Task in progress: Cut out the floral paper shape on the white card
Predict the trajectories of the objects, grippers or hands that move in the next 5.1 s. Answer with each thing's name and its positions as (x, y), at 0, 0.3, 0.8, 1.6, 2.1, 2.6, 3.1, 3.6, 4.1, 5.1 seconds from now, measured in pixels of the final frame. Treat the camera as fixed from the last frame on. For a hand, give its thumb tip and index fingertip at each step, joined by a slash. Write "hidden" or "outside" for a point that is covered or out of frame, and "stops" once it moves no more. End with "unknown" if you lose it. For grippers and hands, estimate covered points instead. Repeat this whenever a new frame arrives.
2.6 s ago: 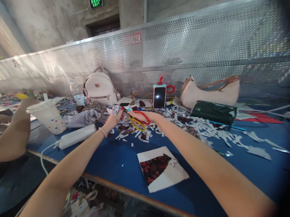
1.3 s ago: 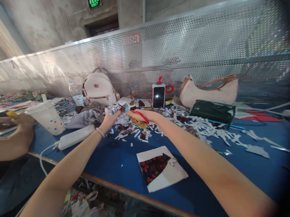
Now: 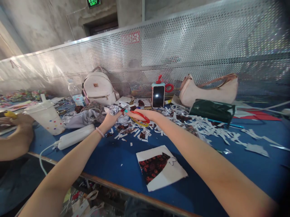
lavender floral fabric: (116, 110) (115, 110) (115, 110) (115, 110) (114, 110) (115, 110) (117, 117) (119, 117) (117, 113) (117, 113)
left hand: (123, 111)/(121, 108) (123, 110)/(123, 108) (125, 111)/(124, 108) (124, 111)/(124, 110) (125, 112)/(125, 108) (125, 113)/(125, 112) (117, 106)/(122, 109) (123, 114)/(124, 108) (125, 110)/(124, 110) (124, 109)/(124, 109)
right hand: (124, 114)/(137, 119) (123, 113)/(136, 120) (123, 113)/(136, 120) (125, 109)/(136, 120) (124, 111)/(136, 120) (125, 109)/(138, 117) (125, 112)/(137, 119) (126, 108)/(135, 120) (122, 111)/(131, 122) (122, 110)/(129, 122)

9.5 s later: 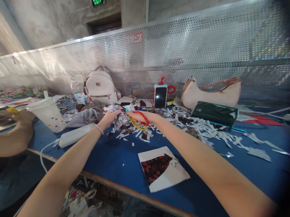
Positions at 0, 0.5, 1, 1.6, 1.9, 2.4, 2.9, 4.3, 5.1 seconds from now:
red and yellow handled scissors: (135, 118) (136, 118) (136, 117) (135, 117) (135, 118) (135, 117) (137, 117) (145, 115) (143, 109)
lavender floral fabric: (120, 119) (120, 117) (120, 117) (120, 117) (120, 118) (120, 118) (120, 118) (121, 115) (123, 113)
left hand: (123, 110)/(123, 109) (122, 109)/(121, 109) (122, 109)/(123, 109) (123, 109)/(124, 109) (124, 110)/(125, 110) (125, 110)/(127, 111) (125, 111)/(126, 110) (118, 113)/(121, 110) (126, 118)/(124, 119)
right hand: (124, 112)/(136, 120) (127, 109)/(136, 119) (127, 108)/(135, 120) (126, 108)/(135, 119) (127, 108)/(135, 119) (127, 108)/(135, 119) (127, 108)/(136, 118) (136, 109)/(147, 119) (131, 109)/(137, 112)

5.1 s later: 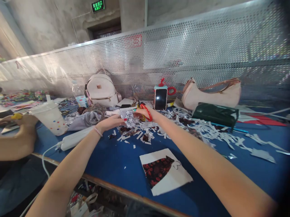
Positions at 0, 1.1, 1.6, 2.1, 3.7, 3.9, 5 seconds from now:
red and yellow handled scissors: (144, 111) (138, 111) (139, 110) (134, 112) stops
lavender floral fabric: (124, 116) (128, 116) (121, 118) (118, 118) (118, 118) (118, 118) (115, 116)
left hand: (127, 121)/(125, 121) (125, 119)/(124, 119) (118, 110)/(120, 108) (116, 106)/(115, 111) (114, 112)/(112, 118) (112, 111)/(114, 114) (102, 105)/(107, 101)
right hand: (132, 112)/(138, 114) (132, 116)/(136, 115) (131, 112)/(135, 111) (125, 118)/(131, 115) stops

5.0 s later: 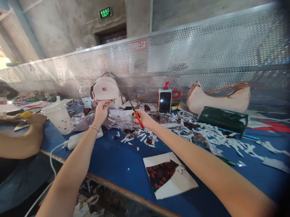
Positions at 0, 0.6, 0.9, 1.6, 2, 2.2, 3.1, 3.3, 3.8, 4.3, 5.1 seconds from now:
red and yellow handled scissors: (137, 116) (140, 115) (154, 118) (146, 121) (144, 122) (143, 123) (145, 119) (145, 119) (146, 121) (145, 122) (141, 123)
lavender floral fabric: (120, 118) (126, 121) (126, 123) (125, 123) (125, 125) (124, 124) (124, 117) (123, 118) (123, 119) (123, 120) (123, 123)
left hand: (108, 107)/(112, 103) (125, 118)/(126, 118) (124, 116)/(126, 115) (124, 117)/(128, 116) (124, 119)/(126, 116) (121, 120)/(124, 109) (117, 111)/(120, 106) (115, 109)/(118, 108) (117, 111)/(119, 106) (121, 113)/(123, 107) (127, 116)/(126, 119)
right hand: (129, 121)/(135, 116) (133, 117)/(139, 117) (146, 119)/(154, 125) (140, 125)/(148, 129) (140, 127)/(147, 131) (140, 128)/(146, 129) (137, 117)/(144, 123) (138, 117)/(145, 123) (143, 122)/(147, 126) (140, 125)/(145, 125) (133, 121)/(141, 130)

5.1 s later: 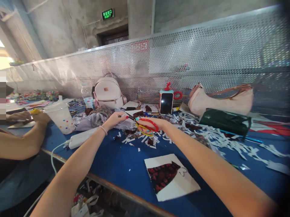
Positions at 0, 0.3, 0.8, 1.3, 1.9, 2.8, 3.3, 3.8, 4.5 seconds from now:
red and yellow handled scissors: (143, 124) (144, 124) (145, 123) (153, 121) (144, 123) (141, 112) (141, 112) (140, 115) (144, 124)
lavender floral fabric: (124, 123) (124, 123) (124, 124) (125, 119) (129, 131) (124, 120) (124, 119) (122, 115) (120, 117)
left hand: (128, 117)/(127, 120) (129, 119)/(127, 122) (127, 114)/(126, 119) (122, 112)/(123, 106) (124, 115)/(125, 120) (116, 112)/(115, 114) (122, 110)/(121, 107) (118, 110)/(117, 97) (114, 108)/(115, 102)
right hand: (134, 121)/(142, 130) (134, 122)/(145, 130) (136, 121)/(148, 129) (144, 122)/(153, 128) (135, 121)/(142, 128) (136, 116)/(139, 114) (132, 115)/(138, 113) (129, 115)/(137, 114) (134, 120)/(143, 129)

